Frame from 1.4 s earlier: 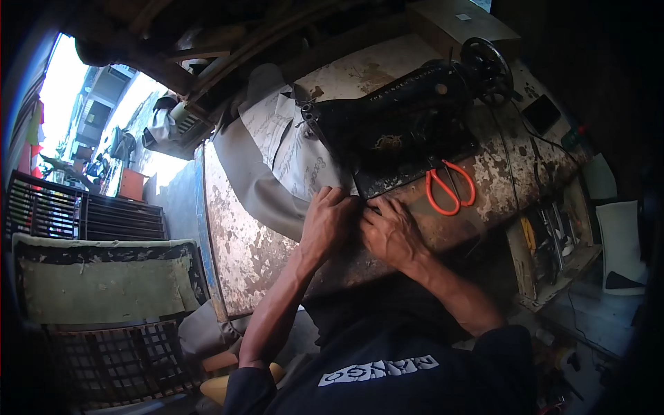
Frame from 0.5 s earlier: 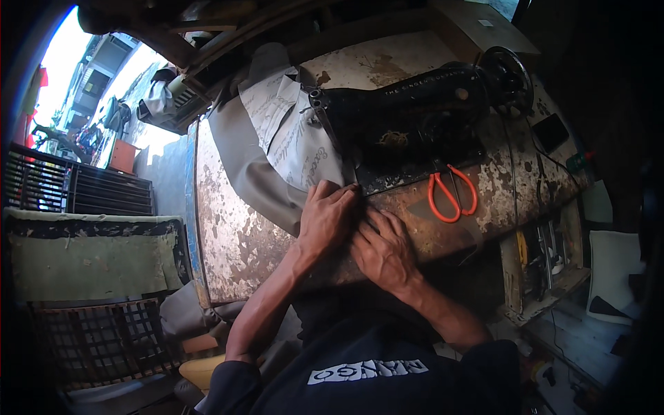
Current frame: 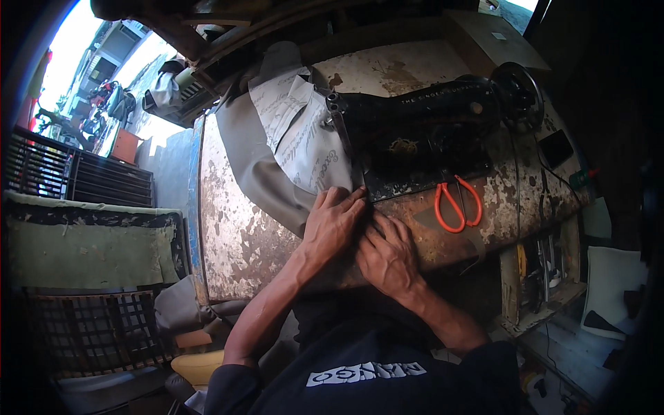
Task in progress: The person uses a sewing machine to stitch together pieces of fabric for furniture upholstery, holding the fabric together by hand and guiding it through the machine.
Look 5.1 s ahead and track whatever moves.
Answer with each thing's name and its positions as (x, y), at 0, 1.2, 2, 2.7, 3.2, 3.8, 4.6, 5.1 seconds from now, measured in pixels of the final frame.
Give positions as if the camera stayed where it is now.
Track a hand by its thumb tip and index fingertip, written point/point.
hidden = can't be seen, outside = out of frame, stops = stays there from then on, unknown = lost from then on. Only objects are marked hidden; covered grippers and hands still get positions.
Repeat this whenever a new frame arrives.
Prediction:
gray upholstery fabric with printed white backing: (287, 143) (286, 135) (288, 131) (281, 132) (283, 128) (285, 124) (248, 156) (246, 158)
orange-handled scissors: (454, 194) (454, 194) (454, 194) (454, 194) (454, 194) (454, 194) (448, 201) (327, 265)
left hand: (354, 219)/(363, 201) (348, 196)/(357, 180) (347, 193)/(356, 174) (339, 191)/(351, 171) (340, 196)/(355, 177) (348, 185)/(355, 169) (253, 222)/(258, 217) (258, 219)/(262, 215)
right hand: (359, 250)/(361, 237) (351, 231)/(357, 221) (348, 224)/(354, 224) (372, 136)/(366, 136) (366, 132)/(359, 116) (367, 120)/(363, 91) (458, 216)/(470, 178) (341, 277)/(347, 244)

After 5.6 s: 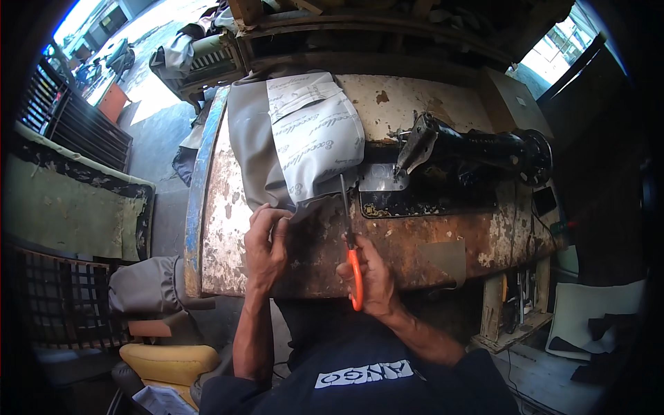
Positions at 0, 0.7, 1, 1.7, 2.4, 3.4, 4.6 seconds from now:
gray upholstery fabric with printed white backing: (297, 143) (237, 185) (253, 217) (202, 121) (179, 179) (216, 199) (246, 253)
orange-handled scissors: (353, 252) (459, 225) stops
left hand: (278, 221)/(282, 220) (247, 233)/(244, 216) (225, 306)/(231, 295) (40, 241)/(36, 218) (46, 192)/(46, 178) (57, 118)/(59, 89) (264, 337)/(271, 320)
right hand: (335, 272)/(346, 239) (353, 230)/(349, 195) (324, 203)/(303, 194) (346, 36)/(326, 28) (256, 122)/(225, 137) (317, 246)/(293, 251) (331, 207)/(344, 199)

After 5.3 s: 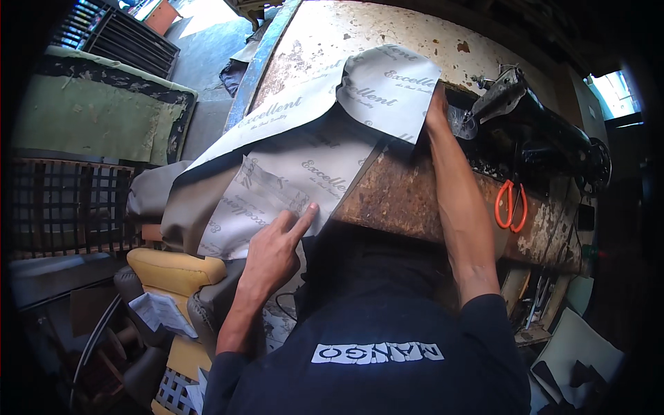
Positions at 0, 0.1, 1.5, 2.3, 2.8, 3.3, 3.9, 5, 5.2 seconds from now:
gray upholstery fabric with printed white backing: (296, 156) (291, 159) (302, 139) (299, 134) (294, 137) (295, 141) (295, 144) (321, 150) (328, 141)
left hand: (285, 245)/(312, 208) (282, 243)/(307, 208) (320, 201)/(328, 172) unknown
right hand: (415, 71)/(408, 76) (400, 72)/(406, 75) (408, 58)/(417, 47) (402, 77)/(411, 66) (396, 86)/(408, 82) (369, 101)/(383, 110) (374, 114)/(389, 119) (370, 197)/(370, 180) (372, 193)/(369, 180)

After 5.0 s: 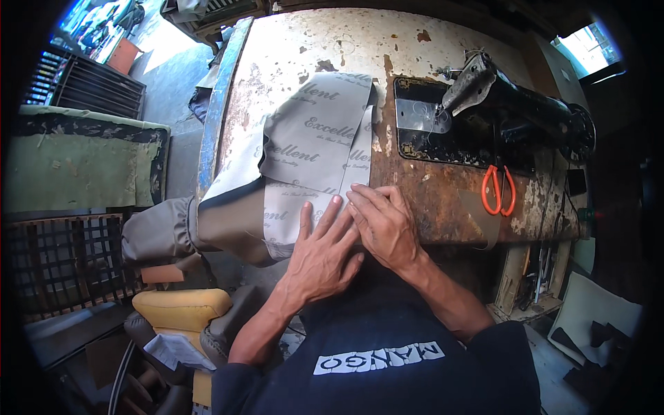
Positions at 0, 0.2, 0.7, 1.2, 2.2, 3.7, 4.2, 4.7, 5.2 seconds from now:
gray upholstery fabric with printed white backing: (299, 171) (303, 161) (296, 149) (309, 151) (313, 154) (306, 155) (298, 147) stops
left hand: (351, 256)/(357, 221) (321, 206)/(322, 175) (259, 43)/(261, 32) (346, 90)/(345, 55) (353, 87)/(352, 80) (340, 73)/(339, 70) (315, 68)/(319, 57) (329, 74)/(334, 65) (337, 73)/(339, 71)
right hand: (356, 211)/(352, 193) (357, 206)/(352, 193) (349, 195)/(344, 179) (349, 197)/(344, 187) (353, 195)/(348, 190) (363, 100)/(362, 93) (359, 95)/(362, 97) (362, 95)/(365, 97) (363, 100)/(362, 97)

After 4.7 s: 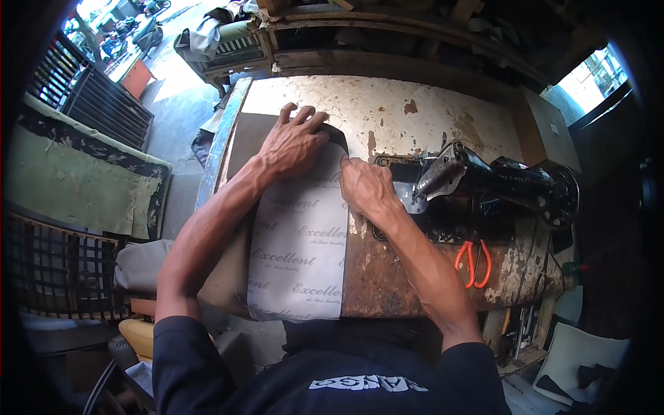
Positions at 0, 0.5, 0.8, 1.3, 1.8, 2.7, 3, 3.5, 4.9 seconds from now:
gray upholstery fabric with printed white backing: (288, 218) (288, 220) (281, 220) (278, 229) (280, 230) (289, 220) (294, 219) stops
left hand: (317, 149)/(322, 139) (324, 147)/(328, 144) (307, 217)/(309, 201) (208, 234)/(198, 230) (296, 226)/(286, 224) (325, 107)/(327, 101) (329, 110)/(331, 104) (324, 167)/(326, 153) (337, 159)/(338, 151)
right hand: (346, 171)/(350, 172) (347, 176)/(348, 171) (348, 166)/(349, 170) (346, 161)/(349, 166) (354, 184)/(355, 189) (349, 185)/(353, 189) (354, 187)/(356, 189) (354, 187)/(354, 190) (352, 193)/(353, 194)

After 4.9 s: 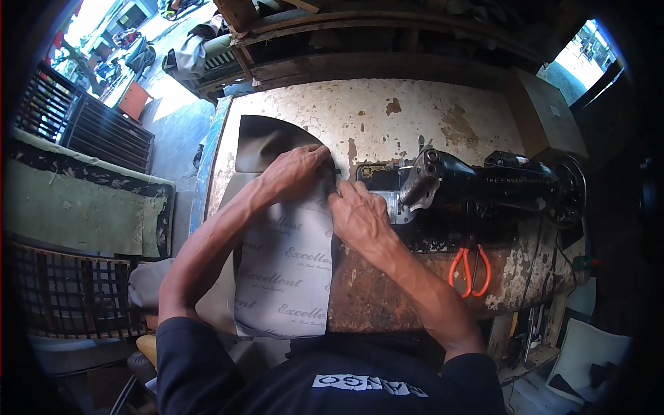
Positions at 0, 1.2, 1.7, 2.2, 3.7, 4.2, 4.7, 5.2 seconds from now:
gray upholstery fabric with printed white backing: (282, 233) (280, 233) (282, 230) (282, 231) (258, 275) (260, 301) (269, 300) (269, 305)
left hand: (322, 171)/(322, 162) (319, 157)/(322, 152) (323, 154)/(326, 148) (324, 160)/(328, 157) (274, 189)/(276, 179) (247, 229)/(247, 218) (287, 225)/(284, 204) (282, 220)/(268, 210)
right hand: (338, 206)/(340, 206) (339, 202)/(339, 199) (342, 199)/(336, 193) (332, 200)/(331, 195) (311, 180)/(321, 180) (317, 207)/(324, 201) (328, 208)/(331, 196) (328, 209)/(341, 209)

